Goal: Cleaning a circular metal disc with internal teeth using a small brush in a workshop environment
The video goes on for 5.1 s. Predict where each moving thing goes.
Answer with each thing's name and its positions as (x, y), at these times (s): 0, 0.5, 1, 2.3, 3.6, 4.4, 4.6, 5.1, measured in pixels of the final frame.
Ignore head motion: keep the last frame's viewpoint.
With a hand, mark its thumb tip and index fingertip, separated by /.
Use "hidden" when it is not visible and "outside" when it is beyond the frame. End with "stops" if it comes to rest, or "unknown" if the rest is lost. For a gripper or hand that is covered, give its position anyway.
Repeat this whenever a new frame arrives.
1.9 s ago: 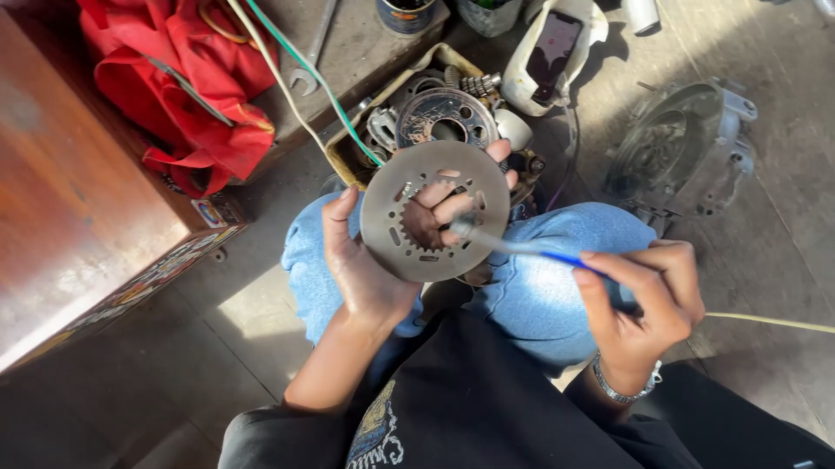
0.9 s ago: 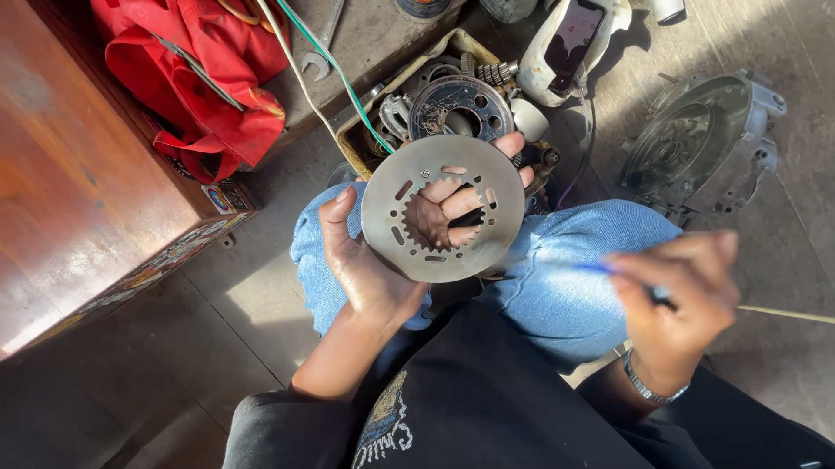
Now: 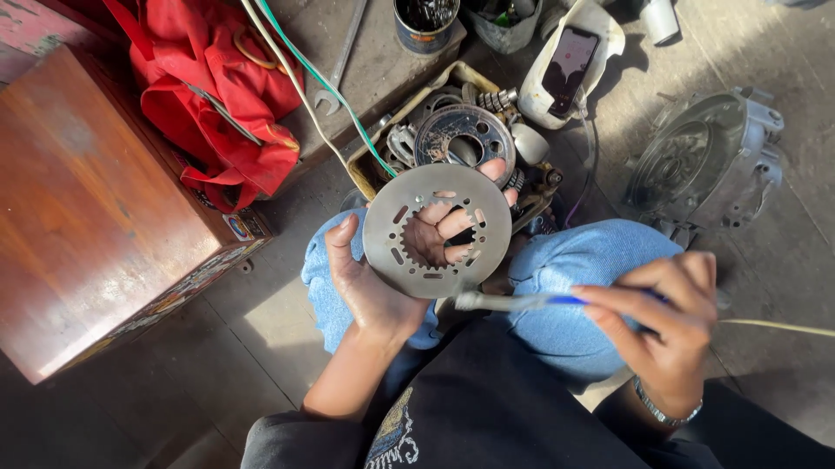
blue and grey toothbrush: (564, 300) (565, 298) (586, 278) (593, 247) (576, 274) (600, 231) (597, 239) (592, 247)
left hand: (354, 218)/(446, 196) (356, 218)/(442, 194) (360, 212)/(436, 182) (362, 210)/(454, 175) (360, 215)/(434, 177) (361, 211)/(440, 181) (359, 214)/(447, 172) (362, 213)/(448, 173)
right hand: (589, 300)/(578, 287) (589, 297)/(579, 285) (597, 285)/(590, 267) (614, 259)/(604, 239) (605, 275)/(592, 256) (628, 238)/(621, 221) (621, 248)/(613, 228) (616, 253)/(605, 236)

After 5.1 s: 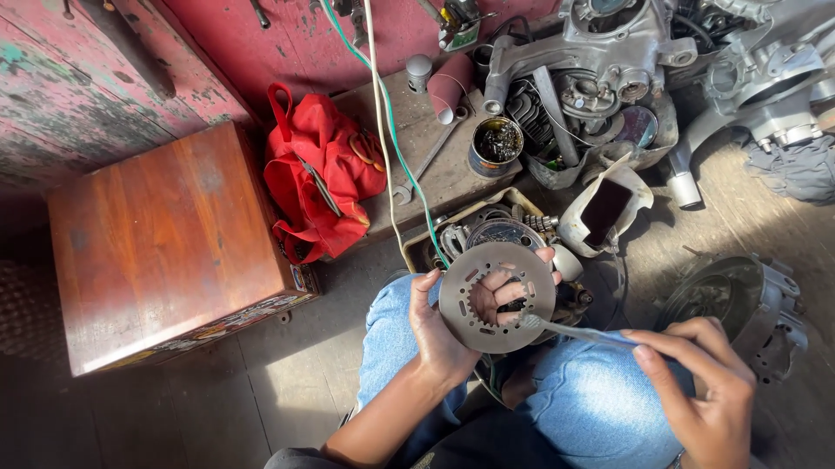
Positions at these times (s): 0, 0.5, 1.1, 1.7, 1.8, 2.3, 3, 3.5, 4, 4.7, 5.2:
blue and grey toothbrush: (618, 339) (612, 338) (618, 337) (591, 360) (616, 335) (612, 332) (592, 346) (588, 352) (589, 348) (593, 344) (610, 333)
left hand: (439, 269)/(509, 255) (429, 269)/(497, 263) (428, 267)/(495, 258) (429, 267)/(498, 257) (430, 268)/(499, 258) (430, 273)/(486, 244) (429, 268)/(488, 249) (428, 267)/(487, 249) (426, 268)/(480, 244) (427, 267)/(495, 258) (425, 267)/(485, 251)
right hand: (639, 347)/(630, 331) (634, 350)/(624, 332) (643, 348)/(637, 334) (614, 366)/(602, 351) (641, 346)/(634, 331) (640, 343)/(632, 326) (612, 355)/(609, 334) (613, 360)/(605, 340) (616, 352)/(605, 335) (617, 354)/(605, 336) (632, 349)/(627, 328)

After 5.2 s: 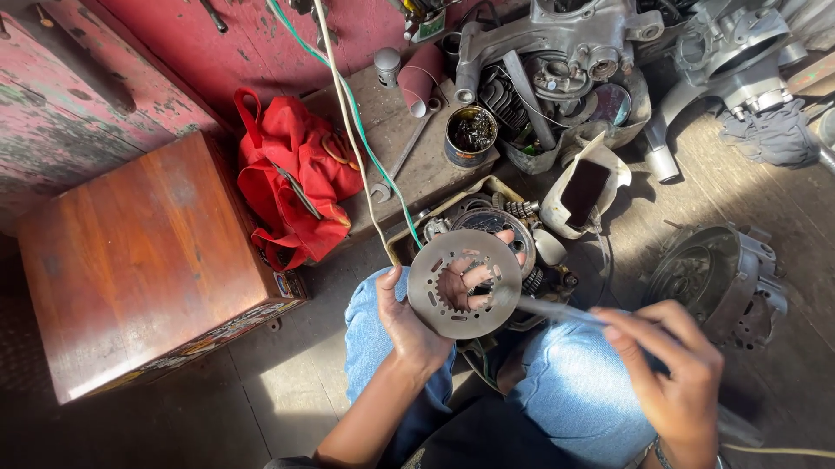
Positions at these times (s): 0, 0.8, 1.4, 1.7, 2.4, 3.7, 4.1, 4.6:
metal disc with internal teeth: (465, 284) (467, 285) (466, 285) (464, 284) (464, 285) (464, 284) (464, 286) (516, 337)
blue and grey toothbrush: (587, 317) (586, 313) (586, 311) (574, 324) (584, 316) (580, 328) (608, 305) (595, 315)
left hand: (398, 266)/(459, 244) (402, 265)/(467, 243) (404, 269)/(453, 239) (401, 267)/(448, 238) (399, 268)/(452, 239) (398, 267)/(454, 240) (397, 270)/(459, 252) (449, 300)/(534, 322)
right hand: (609, 331)/(603, 310) (610, 324)/(599, 307) (609, 323)/(602, 301) (599, 332)/(586, 311) (605, 329)/(598, 308) (595, 339)/(584, 319) (628, 314)/(626, 297) (615, 337)/(595, 305)

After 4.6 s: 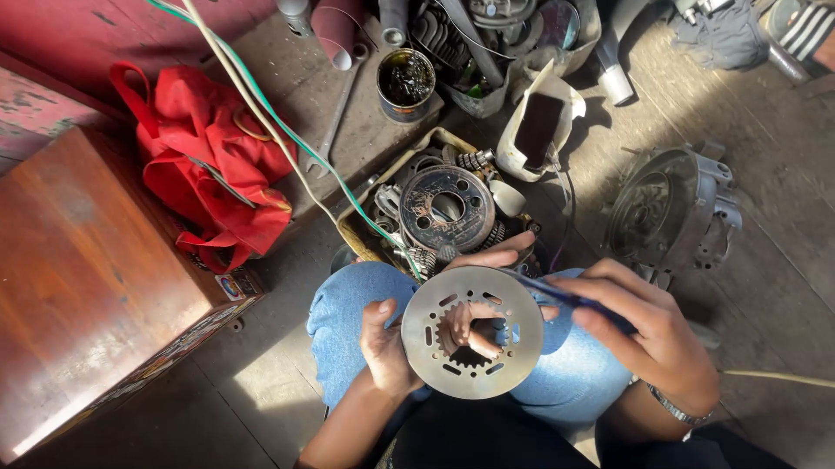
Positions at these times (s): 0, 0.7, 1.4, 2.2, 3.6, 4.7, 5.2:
metal disc with internal teeth: (472, 332) (466, 314) (431, 318) (418, 316) (381, 288) stops
blue and grey toothbrush: (555, 293) (484, 302) (453, 315) (444, 340) (527, 319) (492, 348) (495, 346)
left hand: (393, 303)/(491, 309) (384, 297)/(484, 244) (347, 286)/(442, 236) (341, 286)/(418, 246) (294, 276)/(378, 210) (298, 273)/(379, 214) (301, 273)/(384, 223)
right hand: (577, 315)/(554, 281) (531, 160)/(535, 146) (522, 205)/(547, 182) (444, 374)/(479, 305) (542, 338)/(534, 317) (516, 357)/(495, 343) (519, 360)/(500, 342)

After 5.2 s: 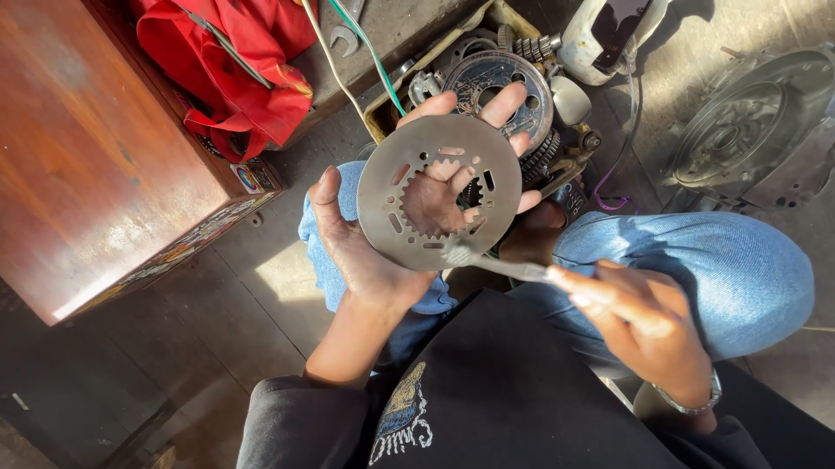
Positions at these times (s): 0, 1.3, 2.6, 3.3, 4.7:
blue and grey toothbrush: (553, 275) (568, 266) (586, 265) (556, 278) (722, 205)
left hand: (336, 167)/(444, 110) (330, 173)/(437, 99) (321, 178)/(418, 92) (324, 169)/(423, 91) unknown
right hand: (579, 292)/(562, 271) (591, 281)/(580, 263) (611, 276)/(594, 261) (580, 296)/(560, 269) (731, 244)/(756, 213)

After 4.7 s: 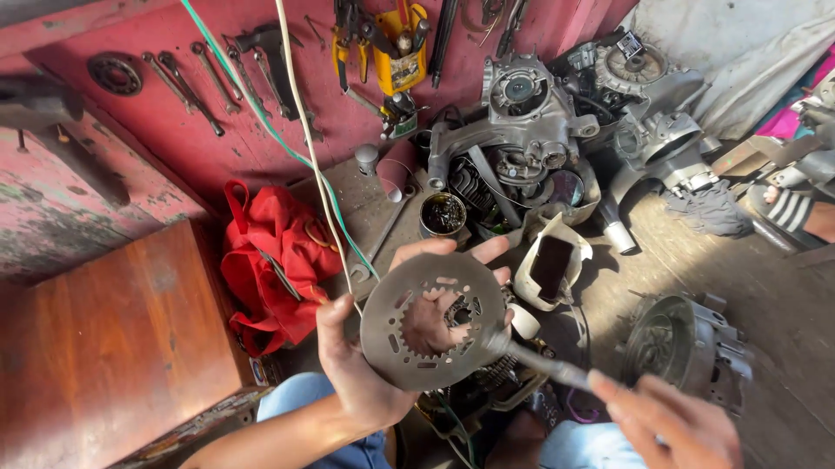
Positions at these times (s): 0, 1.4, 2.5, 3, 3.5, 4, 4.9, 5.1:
metal disc with internal teeth: (433, 322) (390, 320) (402, 311) (409, 301) (403, 298) (404, 297) (401, 294) (398, 292)
blue and grey toothbrush: (587, 382) (555, 364) (522, 388) (532, 367) (531, 358) (556, 339) (512, 379) (546, 338)
left hand: (347, 294)/(451, 250) (280, 340)/(403, 286) (307, 299)/(405, 252) (322, 285)/(407, 243) (312, 295)/(401, 243) (308, 291)/(401, 242) (308, 292)/(397, 241) (303, 295)/(392, 239)
right hand: (608, 413)/(599, 384) (582, 375)/(570, 359) (553, 403)/(531, 379) (561, 385)/(542, 363) (556, 377)/(540, 356) (578, 363)/(569, 340) (548, 393)/(519, 369) (570, 365)/(560, 337)

